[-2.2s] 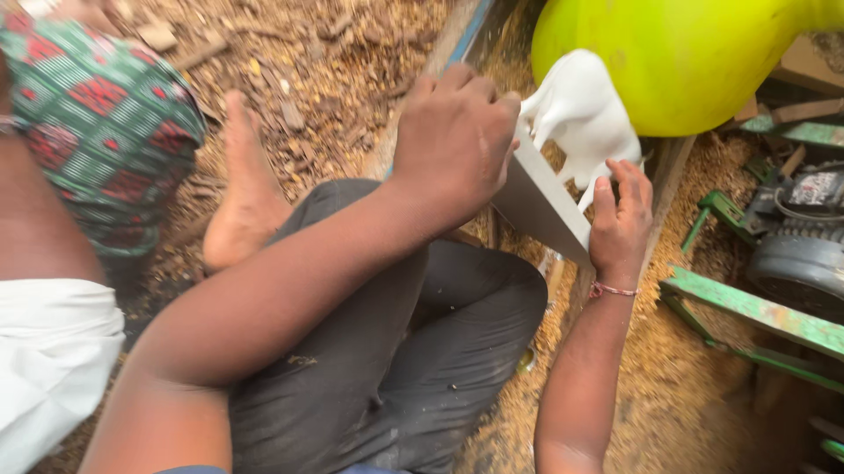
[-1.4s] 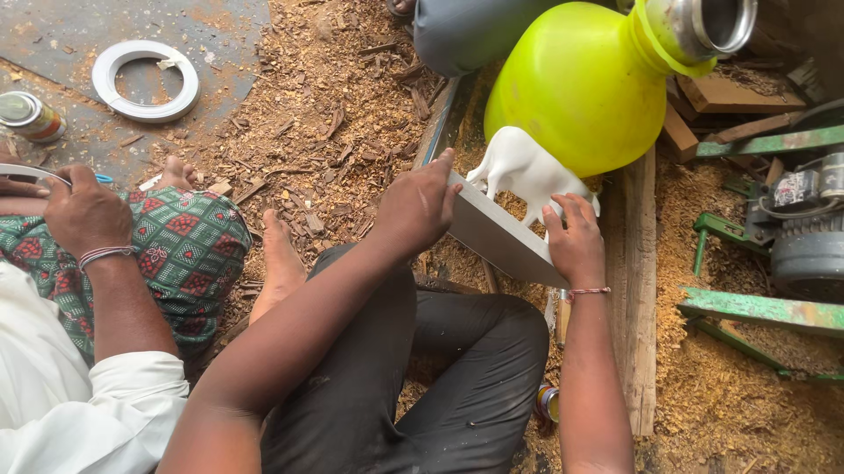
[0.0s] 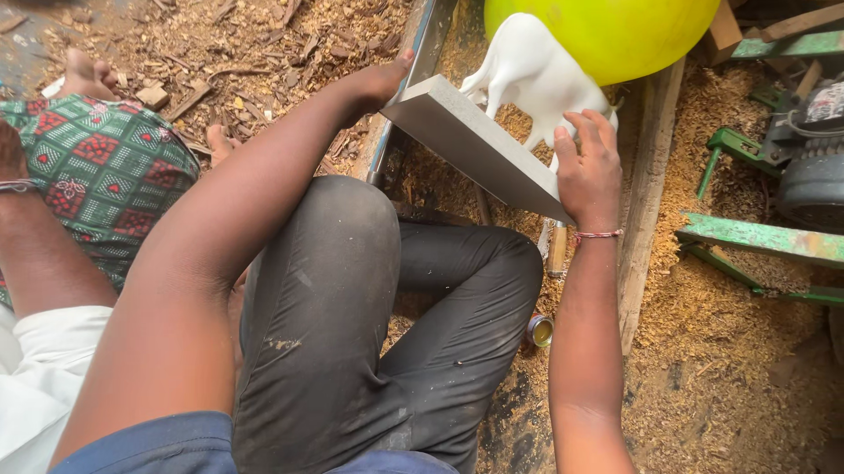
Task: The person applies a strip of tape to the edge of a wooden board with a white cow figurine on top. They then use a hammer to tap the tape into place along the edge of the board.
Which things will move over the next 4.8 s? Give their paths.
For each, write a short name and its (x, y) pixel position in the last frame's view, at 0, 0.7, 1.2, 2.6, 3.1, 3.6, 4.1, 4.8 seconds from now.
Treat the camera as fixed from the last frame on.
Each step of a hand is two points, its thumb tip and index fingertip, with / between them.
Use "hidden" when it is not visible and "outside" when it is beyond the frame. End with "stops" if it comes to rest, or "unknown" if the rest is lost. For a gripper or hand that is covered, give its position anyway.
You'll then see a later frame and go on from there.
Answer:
wooden board with white cow figurine: (491, 142) (486, 141) (488, 136) (493, 147) (523, 181) (518, 186) (504, 189) (523, 179)
left hand: (410, 52)/(417, 84) (409, 59)/(392, 82) (409, 65)/(405, 93) (407, 47)/(371, 33) (582, 104)/(577, 50) (529, 85)/(492, 37) (482, 154)/(419, 126) (489, 153)/(474, 130)
right hand: (561, 131)/(568, 115) (559, 128)/(565, 113) (556, 128)/(562, 112) (568, 131)/(576, 116) (589, 145)/(612, 115) (594, 170)/(601, 144) (588, 174)/(592, 153) (513, 176)/(519, 170)

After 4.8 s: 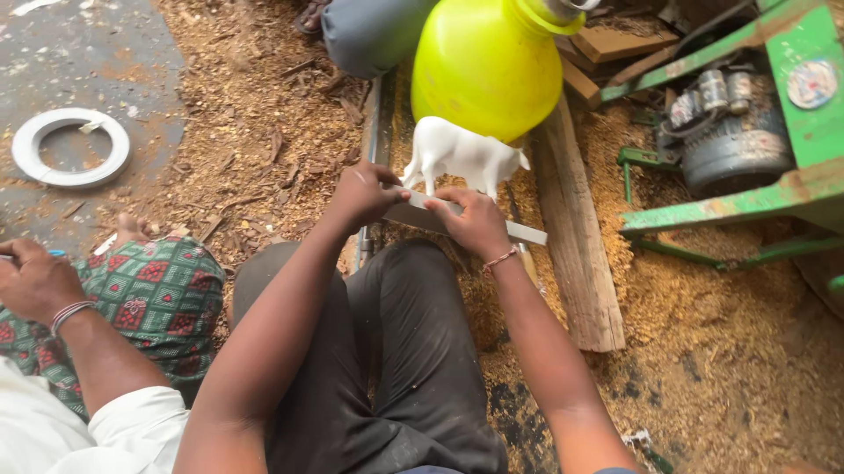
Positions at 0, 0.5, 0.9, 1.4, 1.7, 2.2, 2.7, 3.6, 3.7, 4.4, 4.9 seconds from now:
left hand: (409, 195)/(396, 185) (413, 196)/(400, 190) (411, 201)/(399, 194) (410, 203)/(399, 195) (408, 200)/(397, 194) (429, 199)/(395, 194) (417, 195)/(395, 192) (400, 188)/(393, 187) (395, 189)/(392, 186) (387, 183)/(389, 177) (394, 184)/(391, 179)
right hand: (432, 204)/(439, 200) (421, 202)/(425, 197) (434, 209)/(438, 203) (482, 220)/(487, 219) (487, 220)/(491, 220) (458, 212)/(463, 210) (491, 229)/(505, 216) (404, 198)/(459, 139) (411, 201)/(467, 139) (509, 221)/(556, 183) (502, 218)/(525, 229)

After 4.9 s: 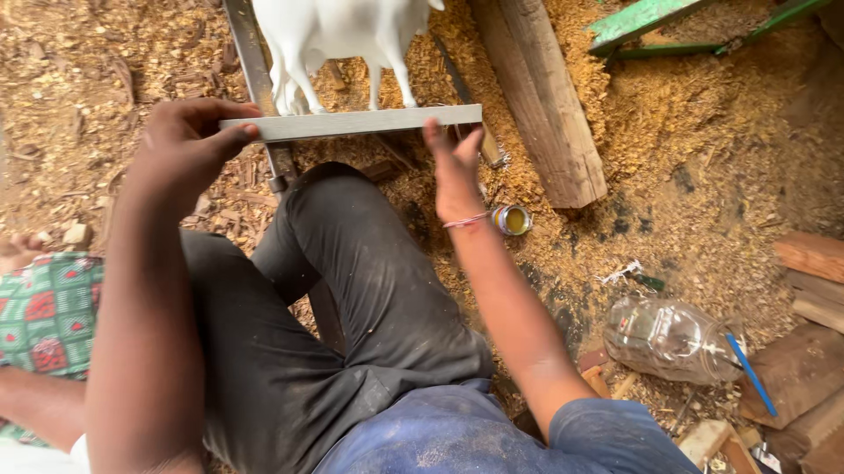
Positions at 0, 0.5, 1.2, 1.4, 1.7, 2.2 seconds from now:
left hand: (255, 128)/(253, 119) (299, 122)/(257, 120) (286, 119)/(255, 115) (276, 118)/(258, 113) (250, 116)/(256, 102) (260, 137)/(254, 122)
right hand: (427, 125)/(468, 120) (405, 103)/(470, 106) (466, 110)/(463, 119) (481, 102)/(471, 113) (489, 99)/(473, 98) (451, 140)/(452, 114)

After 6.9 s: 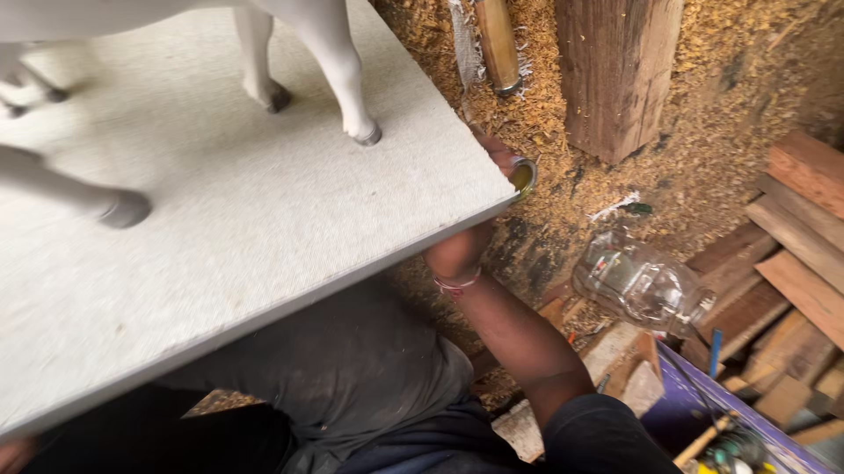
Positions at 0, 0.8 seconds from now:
wooden board with white cow figurine: (211, 184) (120, 230)
left hand: (164, 159)/(195, 47) (364, 208)/(422, 150)
right hand: (458, 191)/(475, 146) (421, 108)/(444, 66)

